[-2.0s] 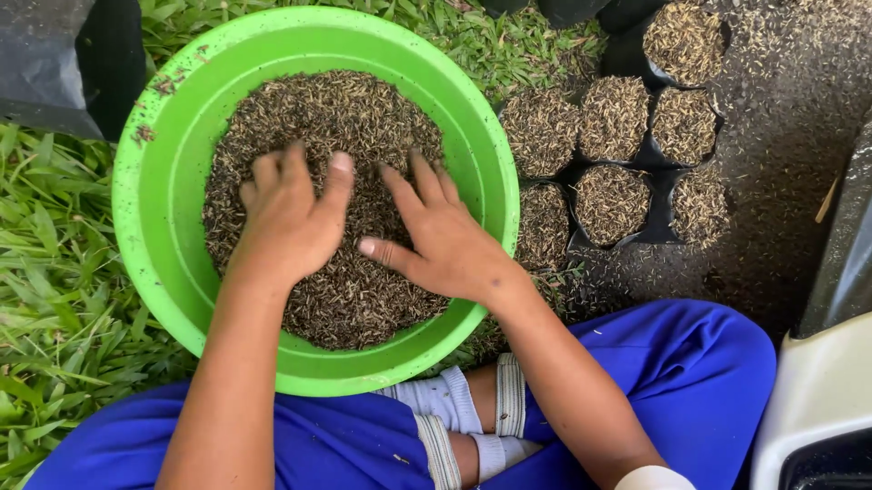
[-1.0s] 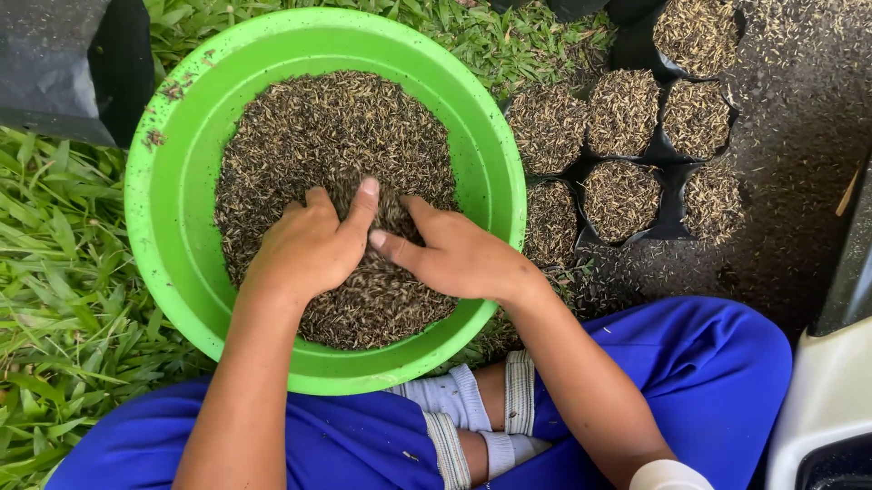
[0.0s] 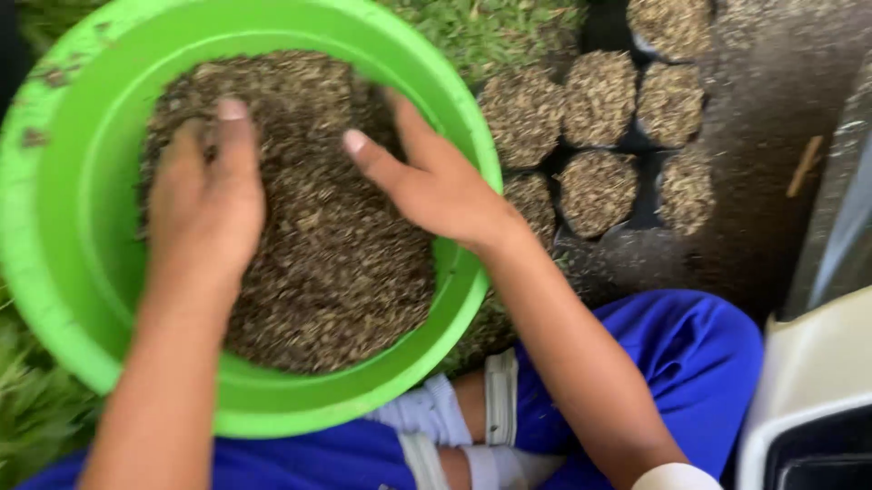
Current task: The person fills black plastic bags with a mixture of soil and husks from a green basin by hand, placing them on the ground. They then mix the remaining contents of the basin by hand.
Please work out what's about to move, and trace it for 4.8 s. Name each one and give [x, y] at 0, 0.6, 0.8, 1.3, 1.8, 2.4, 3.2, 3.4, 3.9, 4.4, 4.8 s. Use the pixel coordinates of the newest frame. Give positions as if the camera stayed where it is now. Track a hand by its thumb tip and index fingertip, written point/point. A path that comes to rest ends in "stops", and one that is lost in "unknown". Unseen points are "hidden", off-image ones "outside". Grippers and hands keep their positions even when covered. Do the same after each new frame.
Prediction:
soil and husk mixture: [293, 211] [301, 202] [300, 202] [292, 203] [293, 208] [284, 200] [298, 199] [298, 190] [301, 183] [308, 238] [318, 243]
left hand: [232, 108]/[202, 122] [270, 108]/[287, 135] [318, 143]/[253, 105] [287, 122]/[301, 168] [305, 141]/[269, 166] [311, 165]/[270, 196] [304, 154]/[277, 130] [317, 166]/[291, 140] [330, 173]/[287, 135] [333, 234]/[305, 227] [329, 246]/[290, 223]
right hand: [350, 148]/[386, 83] [356, 139]/[369, 102] [336, 196]/[364, 120] [341, 158]/[366, 126] [336, 164]/[370, 137] [324, 199]/[359, 152] [330, 184]/[335, 148] [319, 187]/[324, 132] [334, 247]/[338, 156] [343, 289]/[328, 203] [347, 254]/[350, 197]

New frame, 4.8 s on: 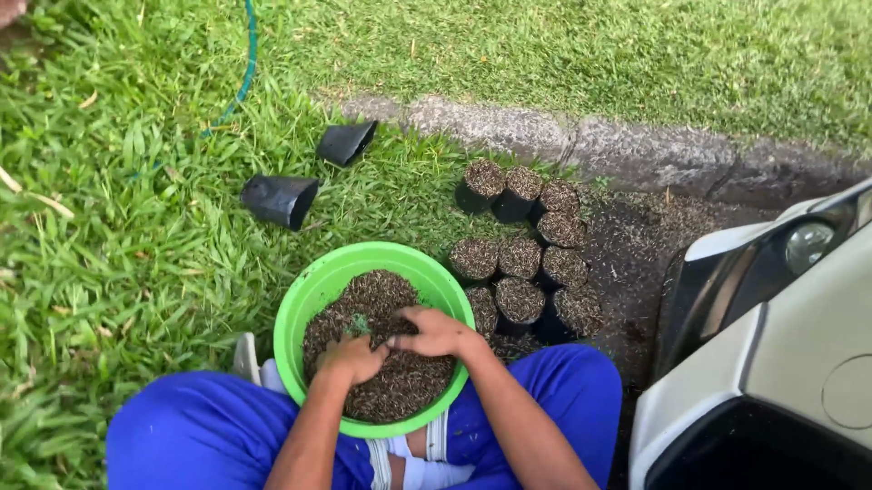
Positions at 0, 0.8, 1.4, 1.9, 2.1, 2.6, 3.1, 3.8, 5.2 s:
left hand: [386, 347]/[366, 340] [353, 309]/[360, 317] [355, 308]/[351, 312] [370, 311]/[352, 318] [332, 296]/[344, 296] [380, 323]/[362, 329] [373, 325]/[347, 322] [365, 307]/[346, 309] [375, 314]/[361, 320]
right hand: [395, 348]/[400, 322] [403, 293]/[403, 297] [399, 298]/[399, 308] [386, 304]/[403, 303] [399, 284]/[379, 292] [389, 321]/[411, 317] [388, 329]/[417, 337] [393, 305]/[410, 290] [387, 315]/[411, 309]

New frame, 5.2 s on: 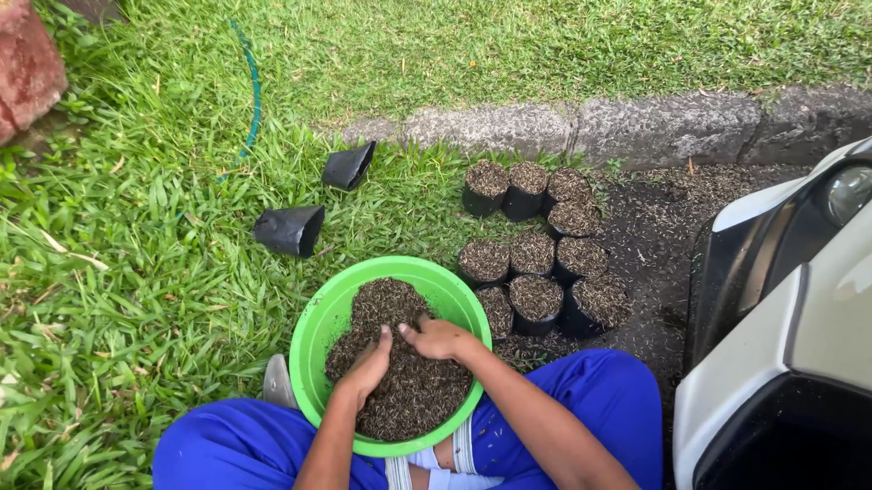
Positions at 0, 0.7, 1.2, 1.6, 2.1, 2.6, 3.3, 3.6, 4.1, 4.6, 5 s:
left hand: [386, 330]/[377, 339] [395, 340]/[370, 348] [321, 311]/[355, 311] [394, 338]/[371, 349] [355, 311]/[376, 315] [379, 329]/[370, 334] [366, 316]/[382, 321] [340, 311]/[356, 313] [342, 322]/[369, 319] [369, 322]/[362, 325] [370, 318]/[361, 321]
right hand: [398, 329]/[425, 320] [398, 352]/[421, 331] [409, 280]/[400, 295] [404, 352]/[426, 331] [408, 291]/[412, 296] [383, 338]/[407, 326] [391, 318]/[402, 317] [406, 291]/[404, 291] [396, 302]/[397, 305] [406, 302]/[409, 304] [397, 311]/[408, 305]

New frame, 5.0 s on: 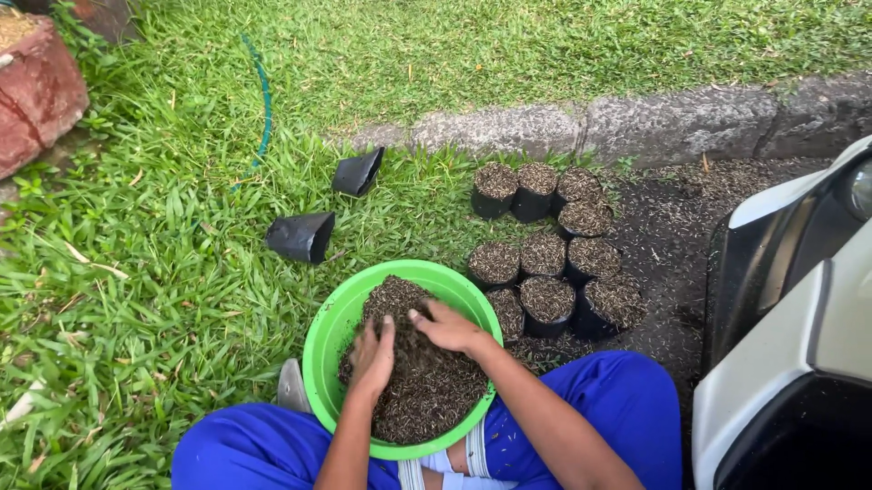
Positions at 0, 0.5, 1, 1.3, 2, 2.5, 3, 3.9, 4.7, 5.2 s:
left hand: [387, 315]/[377, 318] [390, 317]/[389, 319] [406, 324]/[399, 326] [404, 323]/[394, 329] [394, 328]/[387, 343] [403, 332]/[383, 349] [409, 335]/[380, 346] [378, 321]/[364, 329] [403, 341]/[374, 344] [398, 327]/[370, 329]
right hand: [413, 309]/[424, 303] [413, 312]/[422, 306] [407, 340]/[414, 330] [407, 334]/[420, 326] [415, 328]/[432, 331] [412, 336]/[439, 332] [417, 336]/[434, 328] [401, 317]/[419, 329] [413, 349]/[429, 325] [409, 339]/[426, 316]

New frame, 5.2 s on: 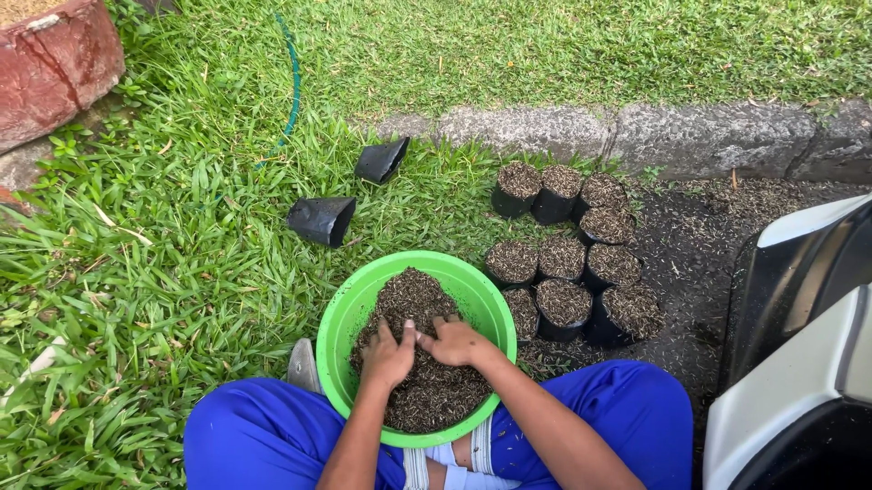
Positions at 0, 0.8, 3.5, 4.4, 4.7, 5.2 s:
soil and husk mixture: [421, 351] [422, 357] hidden [432, 382] [418, 384] [413, 386]

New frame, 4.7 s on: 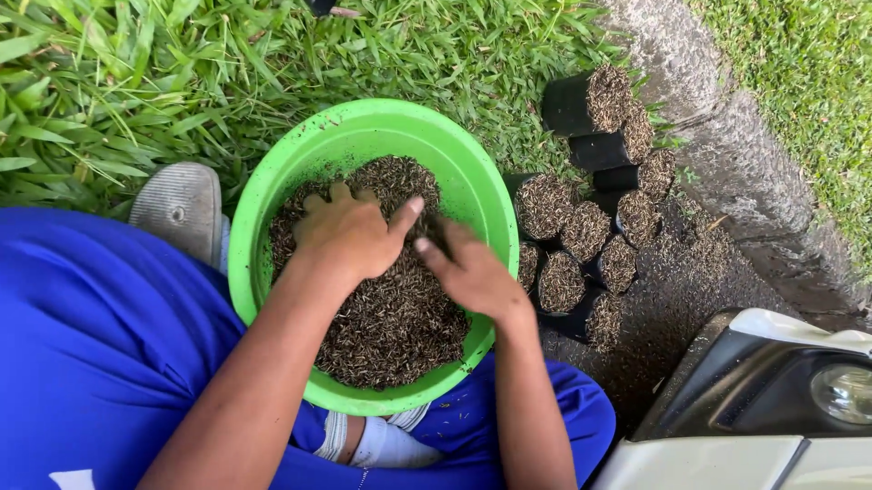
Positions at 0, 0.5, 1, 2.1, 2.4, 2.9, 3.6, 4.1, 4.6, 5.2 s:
soil and husk mixture: [375, 279] [363, 272] [383, 249] [379, 268] [371, 258] [384, 261] [375, 260] [376, 251] [382, 254] [384, 264]
left hand: [419, 200]/[365, 192] [410, 178]/[383, 186] [417, 253]/[380, 192] [366, 184]/[365, 175] [381, 221]/[333, 197] [367, 178]/[369, 167] [392, 200]/[376, 188] [387, 209]/[342, 192] [357, 158]/[352, 162] [365, 170]/[369, 171]
right hand: [425, 250]/[432, 221] [422, 216]/[430, 206] [407, 264]/[436, 238] [457, 220]/[435, 206] [402, 241]/[425, 229] [475, 217]/[441, 197] [436, 218]/[432, 212] [409, 227]/[431, 217] [418, 214]/[421, 201] [443, 214]/[427, 201]

